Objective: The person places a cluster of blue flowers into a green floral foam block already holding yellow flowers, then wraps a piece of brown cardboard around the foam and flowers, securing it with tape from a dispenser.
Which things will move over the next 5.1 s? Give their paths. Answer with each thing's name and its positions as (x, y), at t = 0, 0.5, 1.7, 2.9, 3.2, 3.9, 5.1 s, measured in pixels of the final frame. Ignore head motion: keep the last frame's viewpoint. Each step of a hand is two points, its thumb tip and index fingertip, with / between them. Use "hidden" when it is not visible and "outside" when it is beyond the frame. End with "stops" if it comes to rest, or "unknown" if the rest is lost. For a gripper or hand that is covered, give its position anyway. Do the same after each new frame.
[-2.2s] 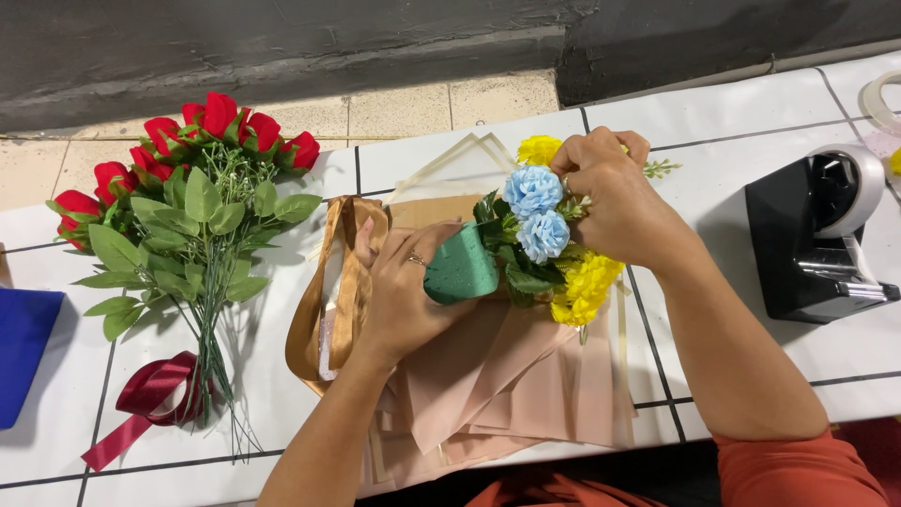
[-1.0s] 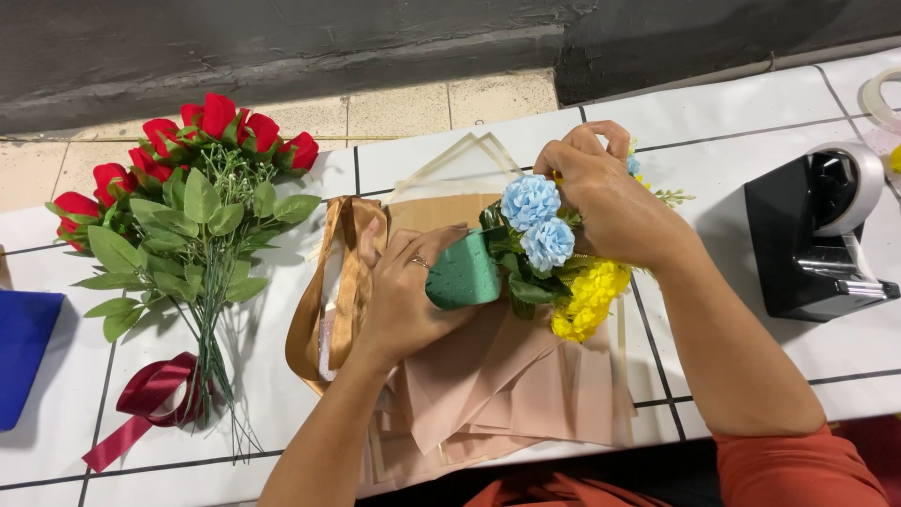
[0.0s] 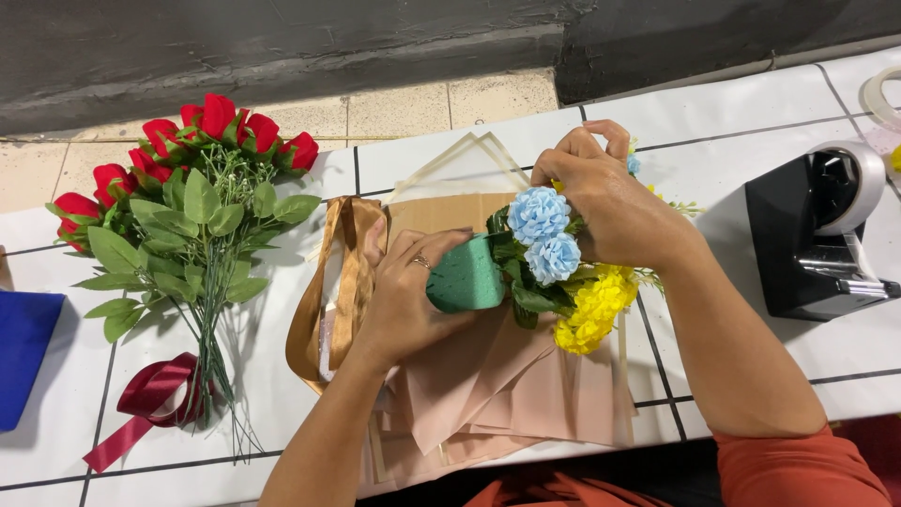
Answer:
green floral foam block with yellow and blue flowers: (470, 275) (467, 271) (457, 262) (417, 238) (419, 237) (422, 238) (427, 243)
blue flower cluster on a green stem: (632, 163) hidden (607, 161) (640, 209) (716, 193) (699, 180) (700, 178)
left hand: (477, 307)/(467, 239) (479, 302)/(467, 237) (478, 292)/(450, 227) (446, 261)/(399, 210) (448, 262)/(397, 209) (449, 261)/(402, 208) (457, 267)/(413, 212)
right hand: (554, 234)/(537, 199) (590, 238)/(554, 220) (580, 186)/(570, 131) (600, 224)/(584, 229) (580, 217)/(569, 215) (592, 206)/(563, 224) (601, 195)/(554, 204)

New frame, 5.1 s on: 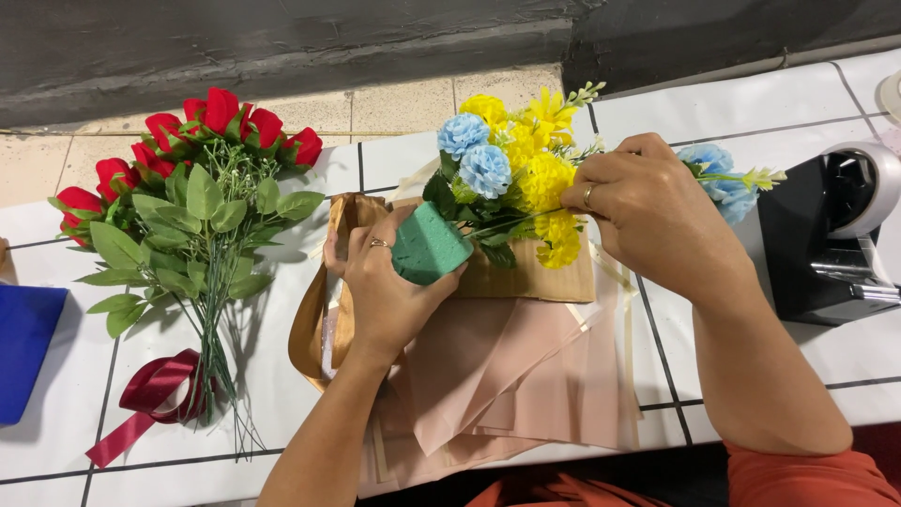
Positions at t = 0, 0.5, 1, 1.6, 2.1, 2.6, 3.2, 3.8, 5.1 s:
green floral foam block with yellow and blue flowers: (432, 242) (442, 247) (437, 244) (444, 247) (446, 250) stops
blue flower cluster on a green stem: (714, 180) (710, 190) (703, 206) (713, 189) (697, 201) (670, 231) (659, 248) (642, 251) (649, 228)
left hand: (462, 267)/(419, 211) (473, 273)/(429, 220) (467, 268)/(423, 215) (473, 271)/(430, 220) (478, 274)/(433, 225) (477, 280)/(432, 221) (475, 279)/(426, 221) (480, 286)/(433, 223) (480, 285)/(430, 222)
right hand: (611, 196)/(562, 204) (600, 194)/(554, 205) (586, 192)/(543, 202) (571, 192)/(552, 217) (568, 207)/(543, 233) (517, 223)/(524, 239) (502, 224)/(512, 240) (505, 225)/(511, 250) (542, 237)/(546, 238)

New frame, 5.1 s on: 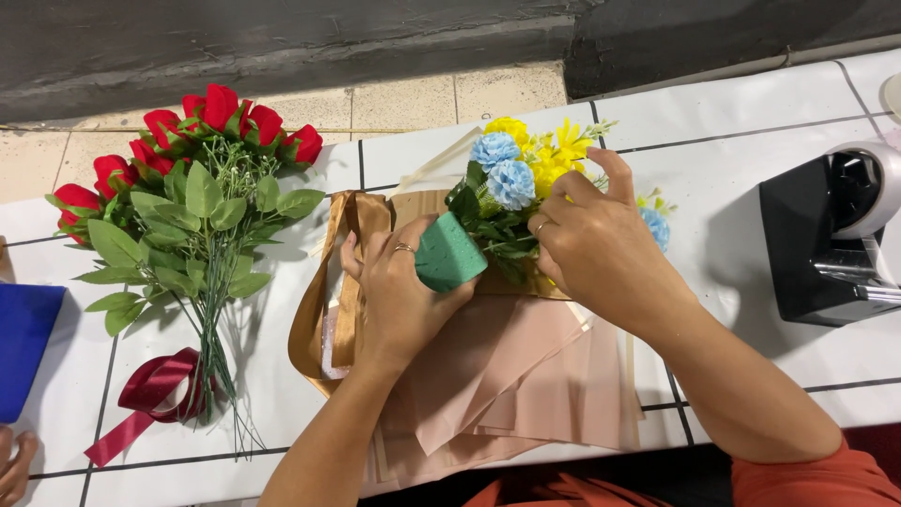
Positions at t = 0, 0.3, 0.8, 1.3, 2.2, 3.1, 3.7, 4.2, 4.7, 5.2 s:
blue flower cluster on a green stem: (652, 228) (660, 233) (648, 223) (650, 217) (644, 216) (641, 218) (638, 221) (632, 222) (631, 225) (607, 221)
right hand: (545, 236)/(548, 237) (549, 242)/(554, 243) (576, 218)/(545, 234) (589, 219)/(560, 245) (548, 209)/(555, 252) (547, 211)/(552, 251) (544, 215)/(552, 257) (534, 215)/(549, 259) (535, 219)/(551, 263) (501, 255)/(507, 255)

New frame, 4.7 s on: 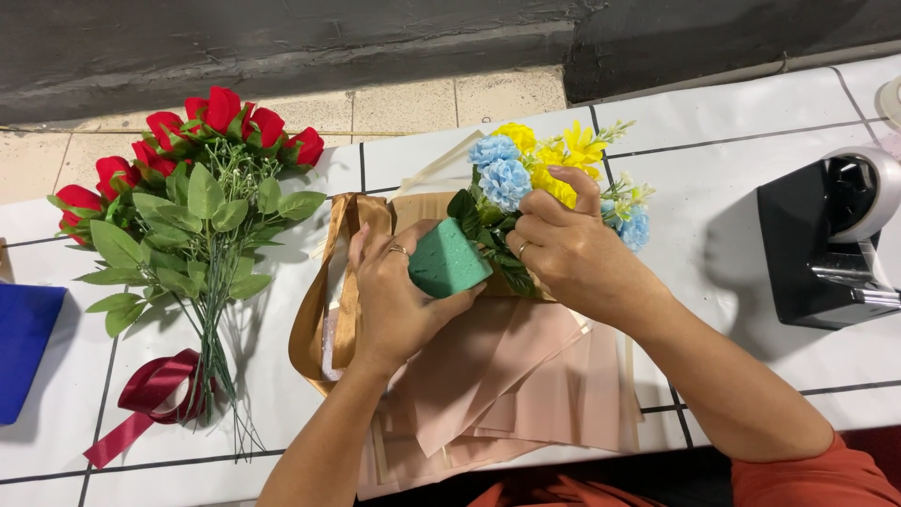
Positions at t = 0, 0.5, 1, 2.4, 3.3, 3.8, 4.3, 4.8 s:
blue flower cluster on a green stem: (628, 225) (604, 221) (585, 233) (566, 225) (562, 219) (558, 214) (554, 208) (577, 204)
right hand: (533, 219)/(549, 263) (499, 255)/(505, 255) (572, 196)/(581, 185) (582, 234)/(551, 207) (574, 218)/(589, 174) (543, 206)/(537, 234) (541, 213)/(524, 244) (538, 216)/(526, 245)

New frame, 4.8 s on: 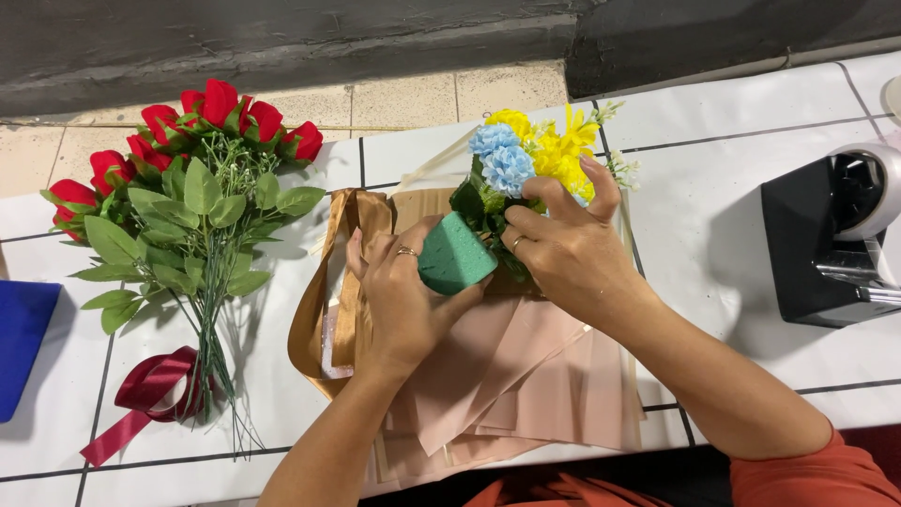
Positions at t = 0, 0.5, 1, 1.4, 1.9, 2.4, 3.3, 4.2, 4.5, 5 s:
blue flower cluster on a green stem: (577, 201) (568, 200) (556, 209) (566, 208) (565, 231) (545, 250) (550, 216) (564, 225) (577, 245) (575, 241)
right hand: (538, 213)/(526, 242) (530, 215)/(528, 249) (523, 227)/(521, 260) (533, 226)/(529, 260) (616, 209)/(632, 169) (577, 240)/(544, 247) (592, 235)/(613, 203) (599, 201)/(605, 157) (578, 202)/(577, 190) (610, 180)/(608, 158)

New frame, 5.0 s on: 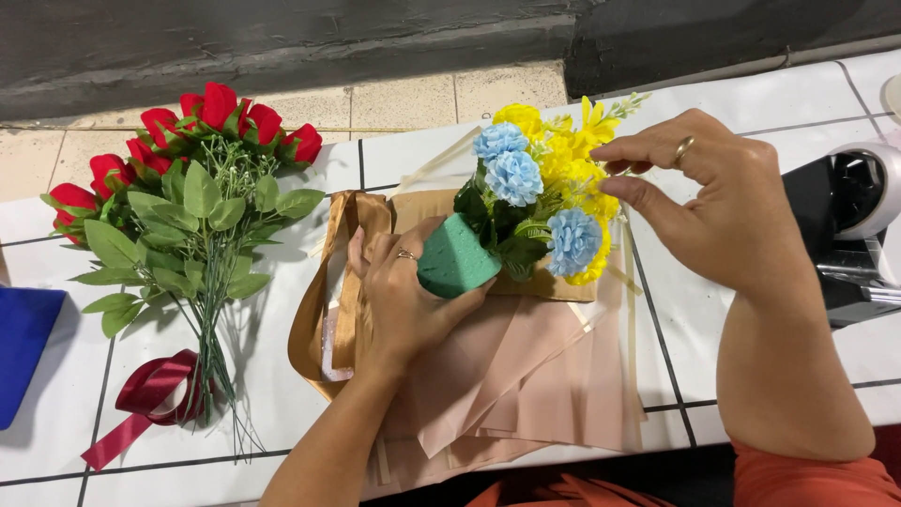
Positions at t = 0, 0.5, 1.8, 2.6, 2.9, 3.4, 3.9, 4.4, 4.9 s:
green floral foam block with yellow and blue flowers: (460, 255) (465, 259) (468, 263) (474, 267) (470, 264) (470, 265) (477, 270) (460, 260) (461, 257)
blue flower cluster on a green stem: (572, 241) (581, 251) (588, 254) (595, 270) (586, 272) (580, 277) (597, 279) (577, 257) (557, 247)
left hand: (489, 283)/(445, 225) (493, 288)/(450, 226) (497, 292)/(461, 229) (504, 294)/(465, 228) (498, 291)/(461, 227) (495, 295)/(458, 227) (498, 304)/(468, 233) (489, 291)/(453, 227) (493, 286)/(451, 225)
right hand: (605, 179)/(603, 158) (588, 205)/(570, 163) (603, 212)/(591, 185) (556, 216)/(556, 169) (544, 234)/(558, 229) (537, 239)/(570, 244) (576, 204)/(545, 187) (595, 245)/(589, 191) (564, 244)/(551, 235)

